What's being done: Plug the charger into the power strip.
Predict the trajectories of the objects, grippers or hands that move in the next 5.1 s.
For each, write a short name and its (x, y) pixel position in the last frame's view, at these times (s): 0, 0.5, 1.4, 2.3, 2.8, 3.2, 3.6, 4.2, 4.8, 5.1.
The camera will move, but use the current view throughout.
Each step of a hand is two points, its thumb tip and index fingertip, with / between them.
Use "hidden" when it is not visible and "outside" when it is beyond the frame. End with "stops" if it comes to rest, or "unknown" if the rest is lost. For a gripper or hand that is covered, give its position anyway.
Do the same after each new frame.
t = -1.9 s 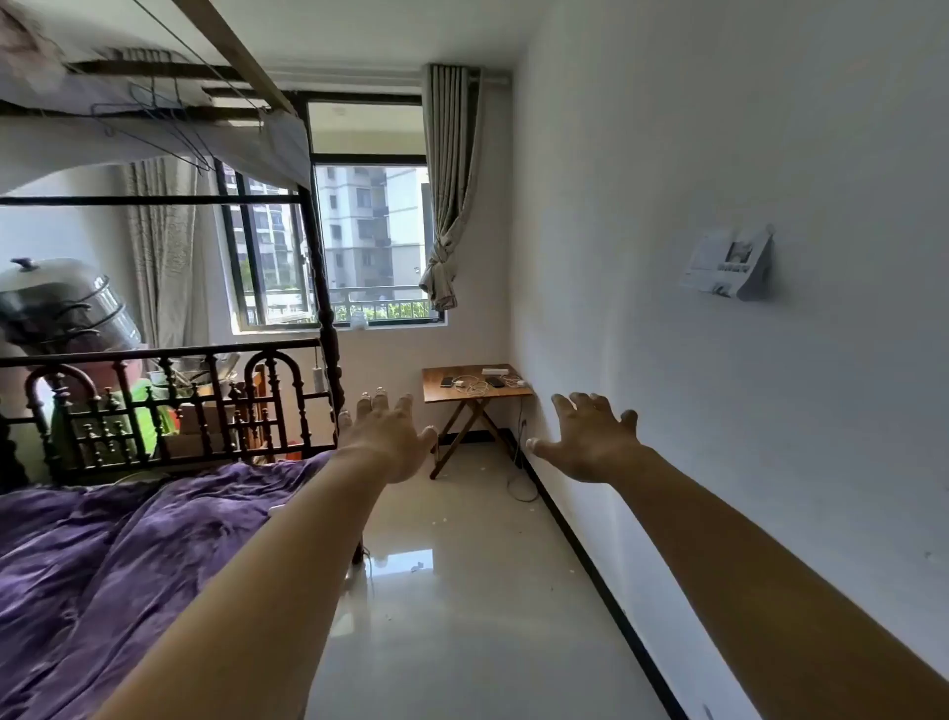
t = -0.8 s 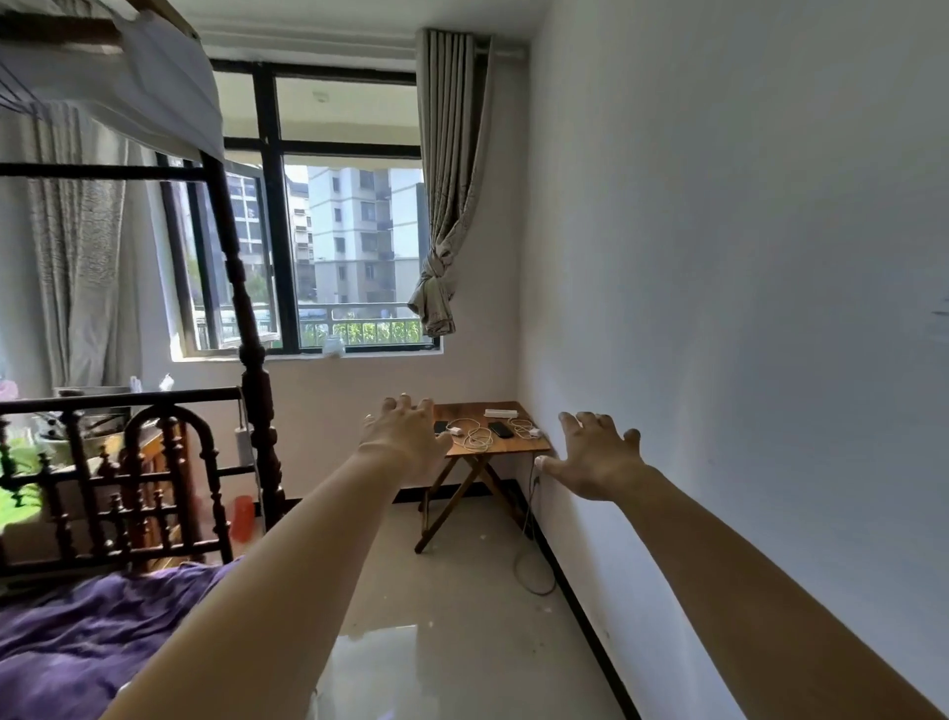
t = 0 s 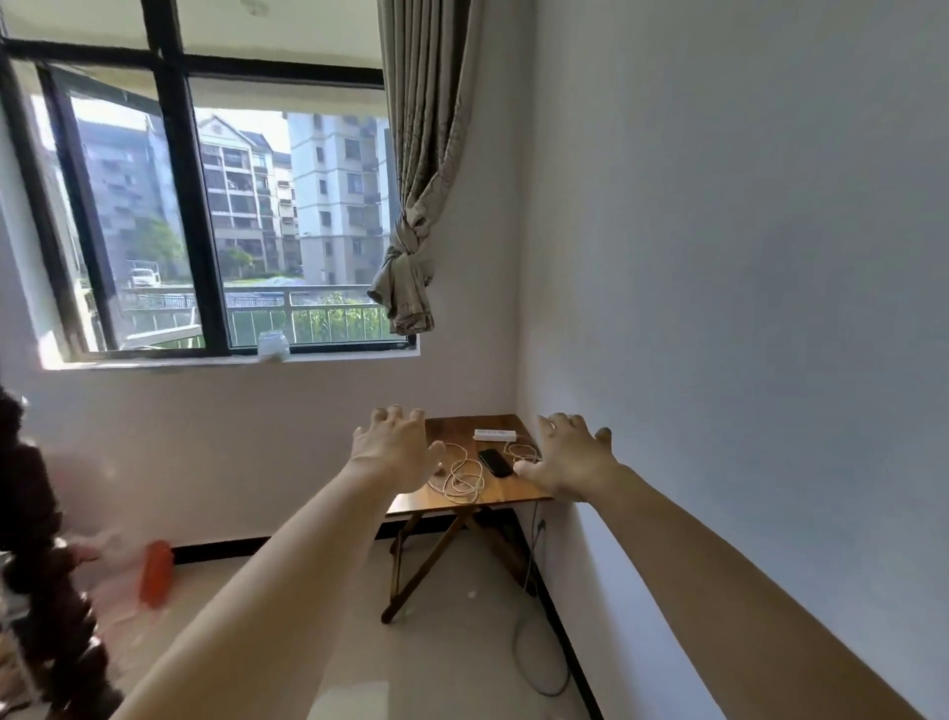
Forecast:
white charger adapter: (541, 468) (541, 468) (541, 468) (538, 465) (523, 447) (508, 425) stops
left hand: (441, 440)/(420, 411) (450, 366)/(440, 353) (486, 352)/(480, 346) (508, 444)/(506, 440) (505, 448)/(506, 446) (496, 438)/(496, 425) (494, 438)/(496, 428) stops
right hand: (516, 458)/(535, 412) (493, 377)/(509, 355) (509, 361)/(518, 351) (537, 460)/(540, 457) (520, 436)/(521, 445) (508, 418)/(512, 422) (504, 420)/(508, 421) (495, 422)/(503, 422) (495, 422)/(504, 423) (508, 438)/(513, 442)

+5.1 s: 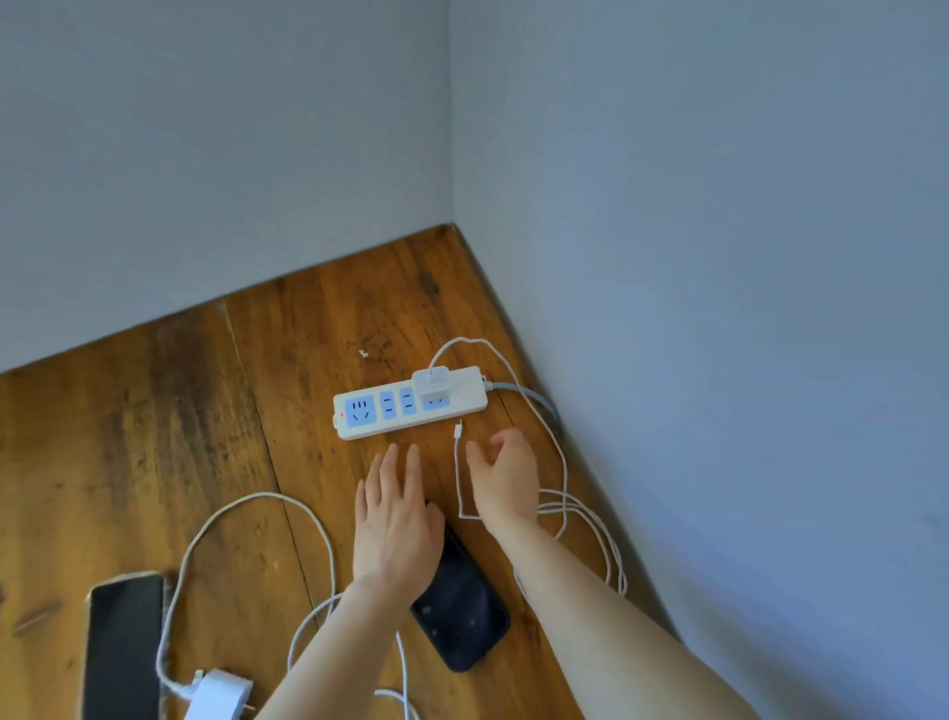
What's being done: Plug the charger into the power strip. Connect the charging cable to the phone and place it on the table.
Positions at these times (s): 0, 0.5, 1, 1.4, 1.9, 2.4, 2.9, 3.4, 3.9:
phone in black case: (455, 601) (442, 578) (437, 567) (447, 576) outside outside outside outside (437, 704)
white charging cable: (571, 512) (588, 530) (594, 570) (600, 602) outside outside outside outside outside
left hand: (428, 493)/(407, 439) (461, 577)/(382, 539) (486, 615)/(396, 603) (478, 626)/(444, 626) outside outside outside outside outside
right hand: (469, 440)/(484, 438) (500, 516)/(505, 510) (559, 613)/(571, 668) (589, 679)/outside outside outside outside outside outside

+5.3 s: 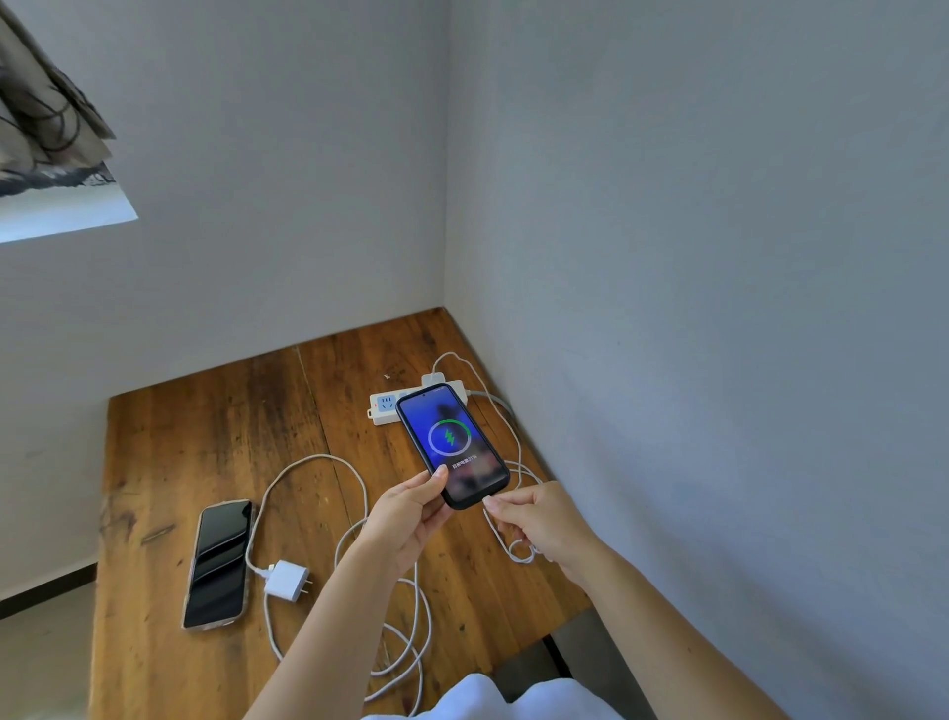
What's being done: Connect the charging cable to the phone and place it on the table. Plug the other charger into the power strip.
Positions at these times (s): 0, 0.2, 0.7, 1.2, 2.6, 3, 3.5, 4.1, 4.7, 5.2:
white charger adapter: (286, 580) (286, 580) (286, 580) (286, 580) (286, 580) (286, 580) (286, 580) (302, 579) (379, 489) (388, 377)
phone in black case: (452, 445) (455, 444) (458, 443) (463, 445) (461, 492) stops
white charging cable: (519, 475) (521, 474) (524, 475) (528, 477) (525, 499) (520, 486) (516, 503) stops
white charging cable: (403, 616) (403, 616) (403, 616) (403, 616) (403, 616) (403, 616) (403, 616) (341, 608) (362, 591) (370, 551)
left hand: (447, 469)/(449, 467) (450, 468)/(452, 465) (455, 468)/(457, 465) (458, 470)/(459, 468) (457, 509)/(446, 521) (436, 515)/(427, 518) (233, 643)/(186, 652) (251, 656)/(180, 656) (336, 491)/(337, 481) (336, 399)/(345, 383)
right hand: (486, 496)/(480, 500) (490, 497)/(483, 500) (493, 495)/(486, 501) (496, 498)/(489, 503) (526, 561)/(523, 564) (495, 540)/(492, 526) (312, 570)/(314, 557) (283, 591)/(299, 557) (382, 511)/(359, 489) (377, 375)/(395, 370)

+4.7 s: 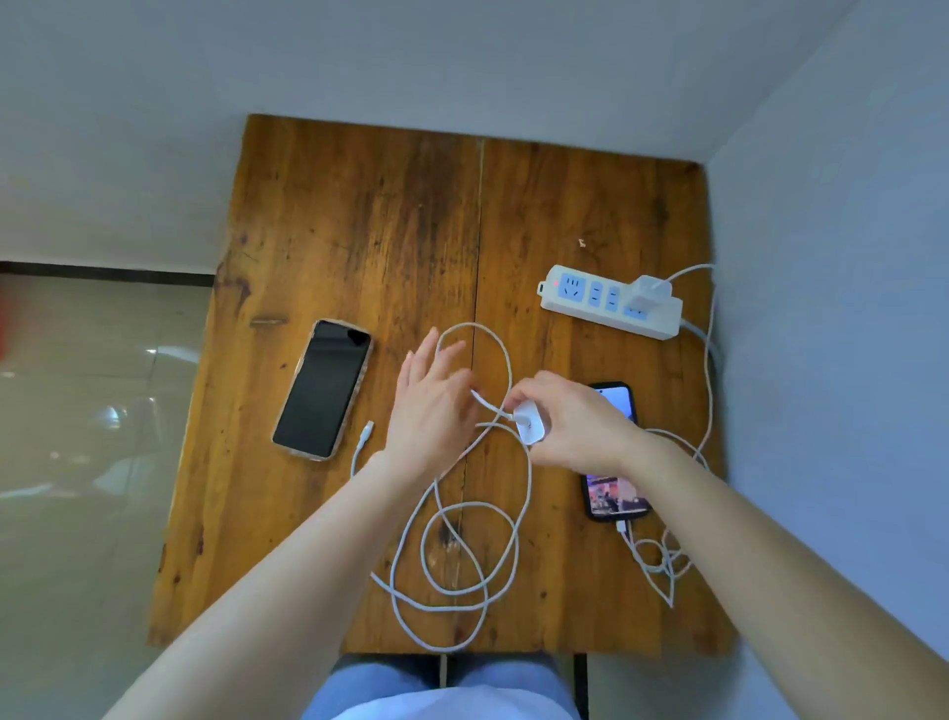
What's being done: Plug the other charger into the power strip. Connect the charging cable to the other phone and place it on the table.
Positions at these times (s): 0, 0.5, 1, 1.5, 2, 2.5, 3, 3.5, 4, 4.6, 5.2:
white charger adapter: (529, 423) (598, 261) (592, 267) (580, 265) (573, 272) (582, 271) stops
phone in clear case: (322, 389) (322, 389) (322, 389) (322, 389) (322, 389) (322, 389) (322, 389) (322, 389) (326, 384) (321, 470) (316, 467)
white charging cable: (463, 527) (480, 499) (487, 511) (483, 521) (477, 531) (467, 530) (467, 530) (515, 502) (503, 499) (450, 528) (436, 546)
left hand: (476, 393)/(479, 377) (524, 272)/(546, 252) (546, 325)/(557, 281) (541, 321)/(552, 276) (538, 323)/(551, 277) (520, 357)/(528, 300) (345, 429)/(342, 388) (288, 438)/(267, 395) (336, 431)/(293, 385) (315, 491)/(312, 478) (311, 500)/(310, 479)
right hand: (524, 456)/(505, 410) (588, 252)/(611, 255) (586, 237)/(615, 250) (565, 248)/(599, 249) (554, 265)/(586, 259) (559, 265)/(597, 258) (420, 414)/(431, 416) (361, 459)/(374, 448) (373, 507)/(371, 507) (380, 551)/(358, 588) (358, 546)/(354, 557)

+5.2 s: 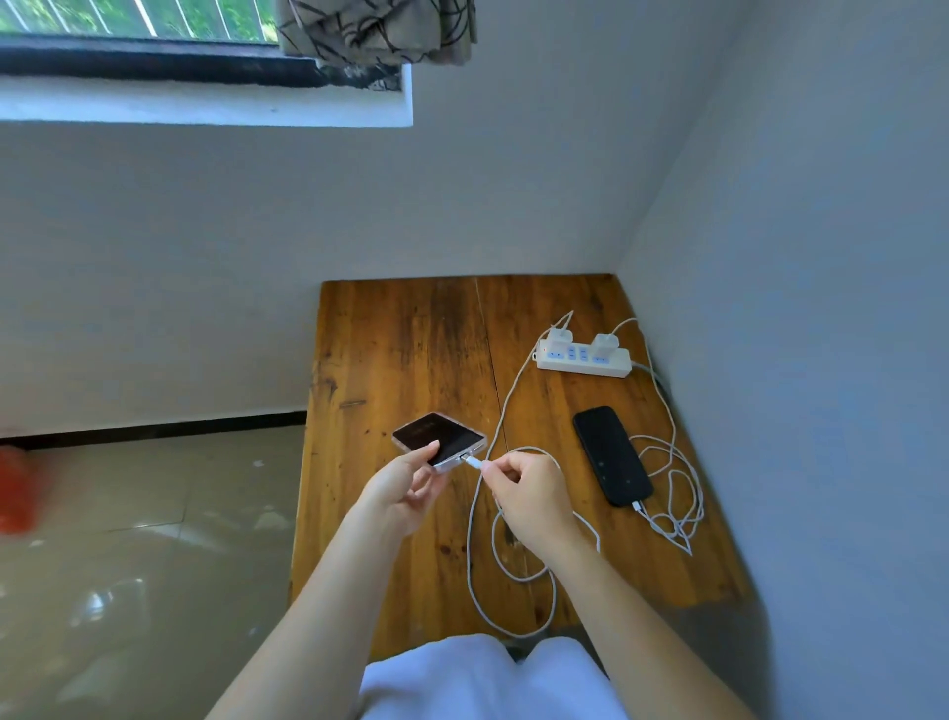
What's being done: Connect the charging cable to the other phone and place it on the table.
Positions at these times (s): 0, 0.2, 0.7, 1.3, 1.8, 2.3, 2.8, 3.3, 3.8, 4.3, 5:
phone in clear case: (439, 441) (443, 439) (445, 436) (452, 429) stops
left hand: (447, 448)/(430, 458) (452, 446)/(433, 456) (456, 443)/(440, 451) (459, 443)/(445, 446) (450, 446)/(453, 444) stops
right hand: (484, 459)/(479, 475) (485, 458)/(481, 474) (484, 451)/(485, 468) (487, 455)/(484, 476) (482, 471)/(476, 488) (483, 473)/(478, 491) (482, 476)/(478, 491) stops

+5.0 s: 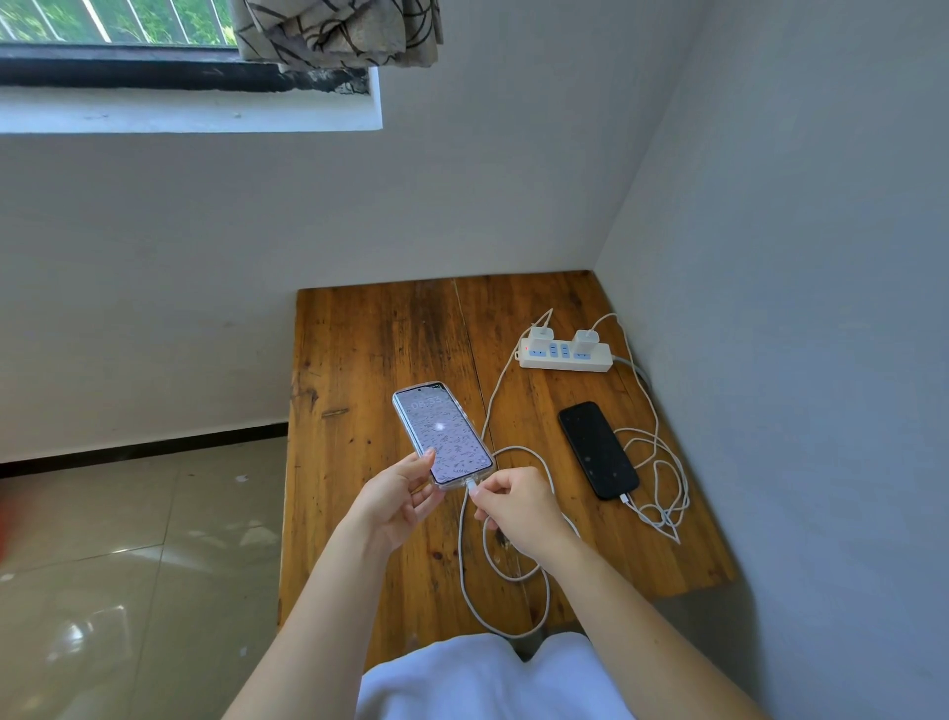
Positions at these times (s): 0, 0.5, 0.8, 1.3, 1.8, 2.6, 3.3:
phone in clear case: (443, 434) (444, 436) (445, 435) (443, 434) (439, 432) (403, 416) (396, 432)
white charging cable: (497, 543) (497, 543) (497, 542) (496, 541) (494, 537) (502, 482) (502, 497)
left hand: (439, 455)/(444, 452) (439, 456)/(441, 452) (440, 456)/(443, 452) (439, 455)/(443, 452) (434, 451)/(439, 448) (394, 432)/(402, 432) (388, 449)/(380, 448)
right hand: (472, 485)/(468, 499) (472, 489)/(469, 500) (471, 487)/(467, 500) (473, 487)/(469, 498) (465, 482)/(462, 497) (427, 490)/(426, 485) (436, 521)/(432, 518)

